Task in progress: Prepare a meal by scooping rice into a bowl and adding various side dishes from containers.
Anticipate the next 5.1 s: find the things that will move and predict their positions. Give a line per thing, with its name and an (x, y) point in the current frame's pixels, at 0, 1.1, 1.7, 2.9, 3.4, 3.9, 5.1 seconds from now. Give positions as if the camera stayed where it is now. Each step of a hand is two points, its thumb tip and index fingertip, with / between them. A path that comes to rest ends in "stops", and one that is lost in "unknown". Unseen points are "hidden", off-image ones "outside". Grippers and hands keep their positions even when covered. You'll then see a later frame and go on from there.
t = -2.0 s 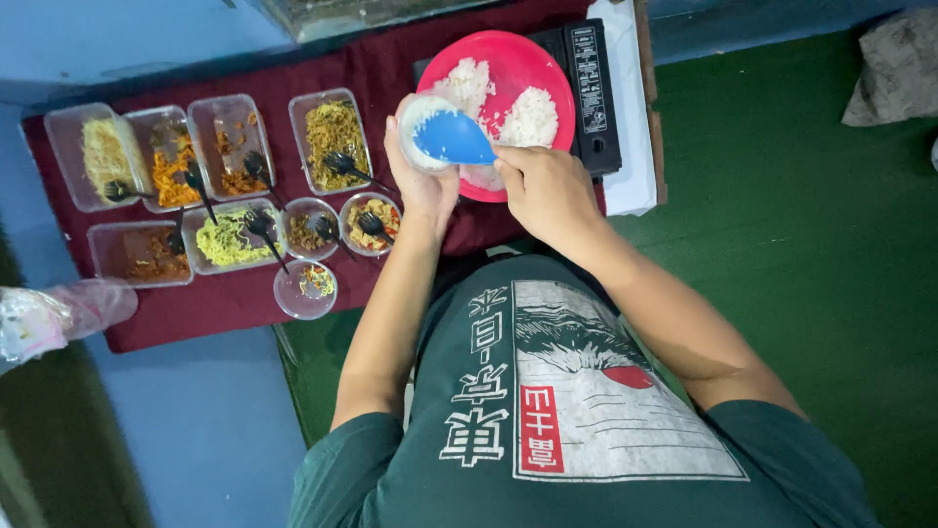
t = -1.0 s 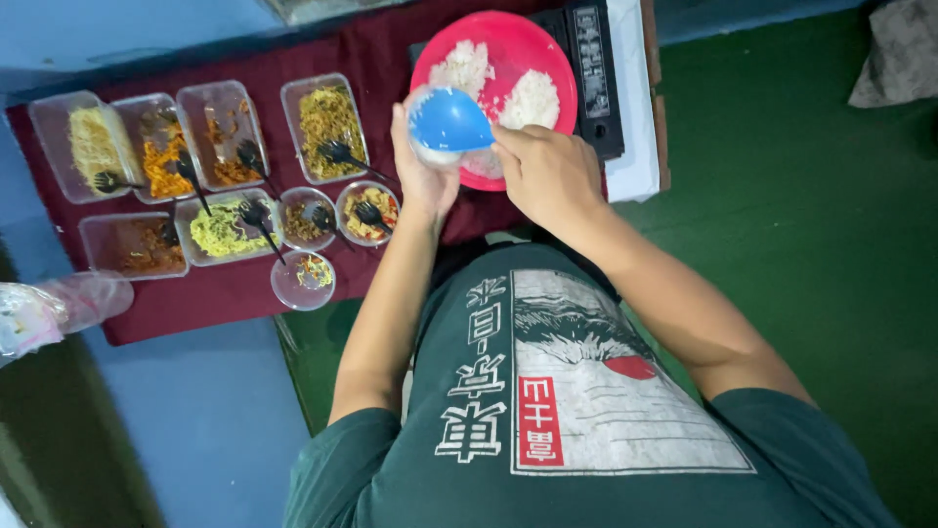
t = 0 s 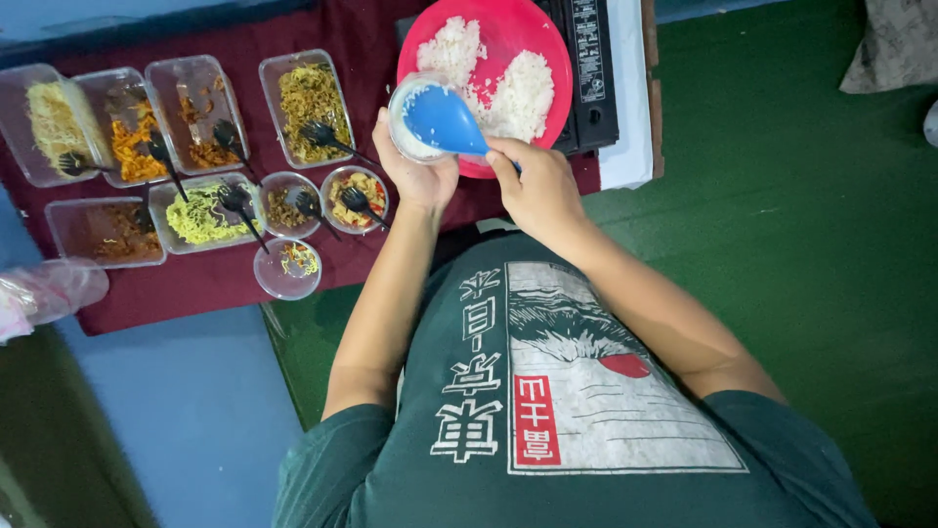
small clear plastic bowl of rice: (424, 119) (444, 140) (431, 126) (456, 154) (430, 155) (459, 169) (468, 173)
blue plastic rice scoop: (453, 125) (460, 142) (488, 117) (485, 158) (532, 109) (512, 110) (518, 110)
left hand: (384, 112)/(415, 77) (401, 121)/(442, 104) (384, 124)/(442, 97) (417, 124)/(462, 139) (400, 161)/(412, 127) (409, 173)/(458, 152) (424, 178)/(462, 169)
right hand: (494, 155)/(482, 140) (503, 159)/(491, 138) (533, 141)/(527, 121) (529, 168)/(516, 157) (570, 137)/(559, 120) (548, 147)/(543, 126) (562, 150)/(559, 124)

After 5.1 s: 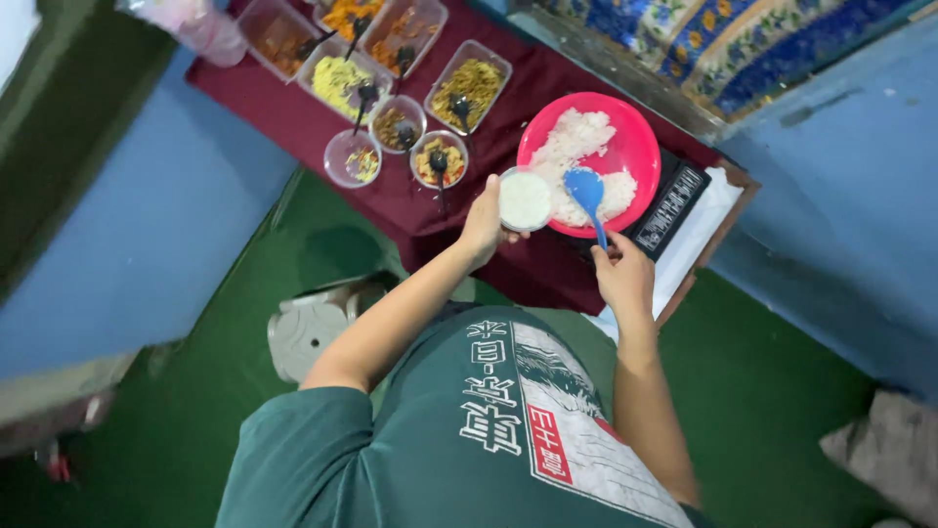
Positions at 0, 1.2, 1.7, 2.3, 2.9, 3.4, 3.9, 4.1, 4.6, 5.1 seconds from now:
small clear plastic bowl of rice: (523, 201) (502, 143) (534, 160) (533, 161) (524, 174) (518, 176) (514, 175) (517, 169) (513, 175) (512, 166)
blue plastic rice scoop: (588, 198) (585, 170) (542, 162) (551, 165) (538, 183) (531, 185) (525, 189) (525, 182) (523, 178) (532, 175)
left hand: (495, 175)/(522, 197) (480, 113)/(506, 109) (515, 122)/(536, 114) (521, 122)/(544, 119) (511, 128)/(541, 152) (508, 130)/(532, 156) (502, 131)/(523, 143) (506, 124)/(527, 147) (502, 134)/(531, 151) (498, 134)/(526, 139)
right hand: (594, 247)/(605, 232) (589, 218)/(592, 206) (553, 205)/(554, 186) (566, 205)/(567, 189) (559, 219)/(555, 203) (554, 222)/(550, 206) (550, 219)/(546, 206) (551, 216)/(549, 206) (552, 215)/(541, 194) (553, 215)/(551, 200)

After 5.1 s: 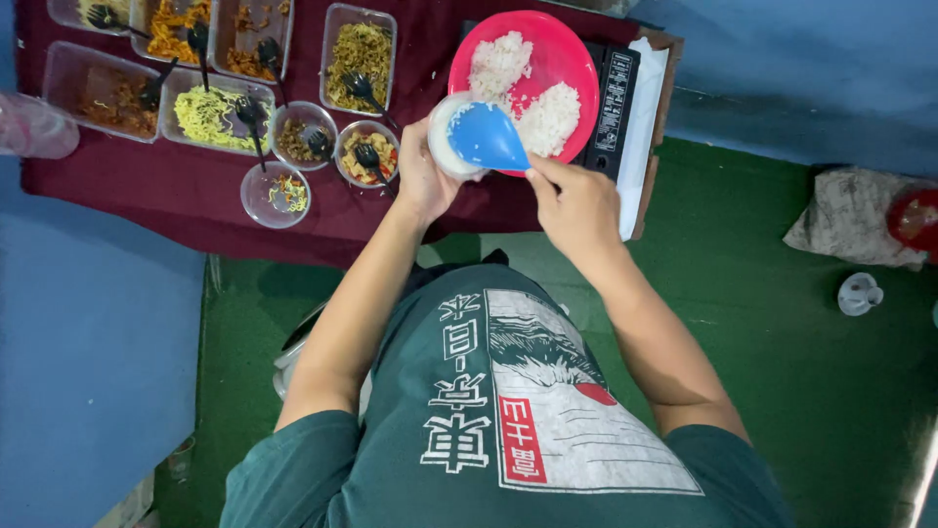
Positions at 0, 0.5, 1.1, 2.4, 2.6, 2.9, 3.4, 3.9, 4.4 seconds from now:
small clear plastic bowl of rice: (463, 136) (456, 135) (456, 127) (459, 142) (453, 140) (449, 140) (444, 135) (444, 127) (433, 134)
blue plastic rice scoop: (494, 141) (479, 147) (486, 134) (493, 149) (499, 137) (484, 152) (471, 147) (478, 140) (547, 112)
left hand: (435, 110)/(465, 101) (426, 107)/(453, 101) (417, 95)/(460, 100) (427, 117)/(470, 115) (419, 112)/(462, 106) (413, 112)/(460, 114) (405, 104)/(439, 114) (408, 103)/(438, 104) (389, 117)/(412, 115)
right hand: (533, 173)/(525, 159) (517, 177)/(507, 168) (526, 168)/(517, 153) (529, 178)/(526, 162) (534, 171)/(532, 152) (521, 180)/(515, 163) (506, 178)/(502, 164) (510, 173)/(506, 156) (559, 164)/(556, 141)

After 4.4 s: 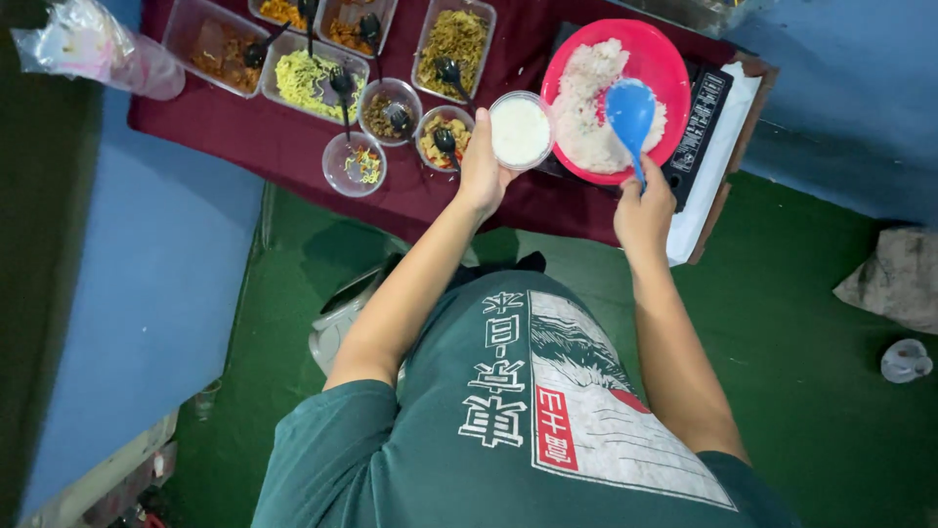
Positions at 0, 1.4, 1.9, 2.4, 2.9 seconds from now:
small clear plastic bowl of rice: (519, 131) (453, 133) (405, 134) (371, 155) (371, 175)
blue plastic rice scoop: (632, 125) (612, 133) (594, 125) (602, 133) (602, 133)
left hand: (482, 108)/(500, 109) (415, 125)/(436, 116) (366, 131)/(384, 118) (331, 157)/(347, 138) (331, 180)/(339, 161)
right hand: (636, 178)/(637, 155) (592, 184)/(609, 164) (545, 185)/(557, 157) (507, 190)/(508, 160) (503, 196)/(505, 168)

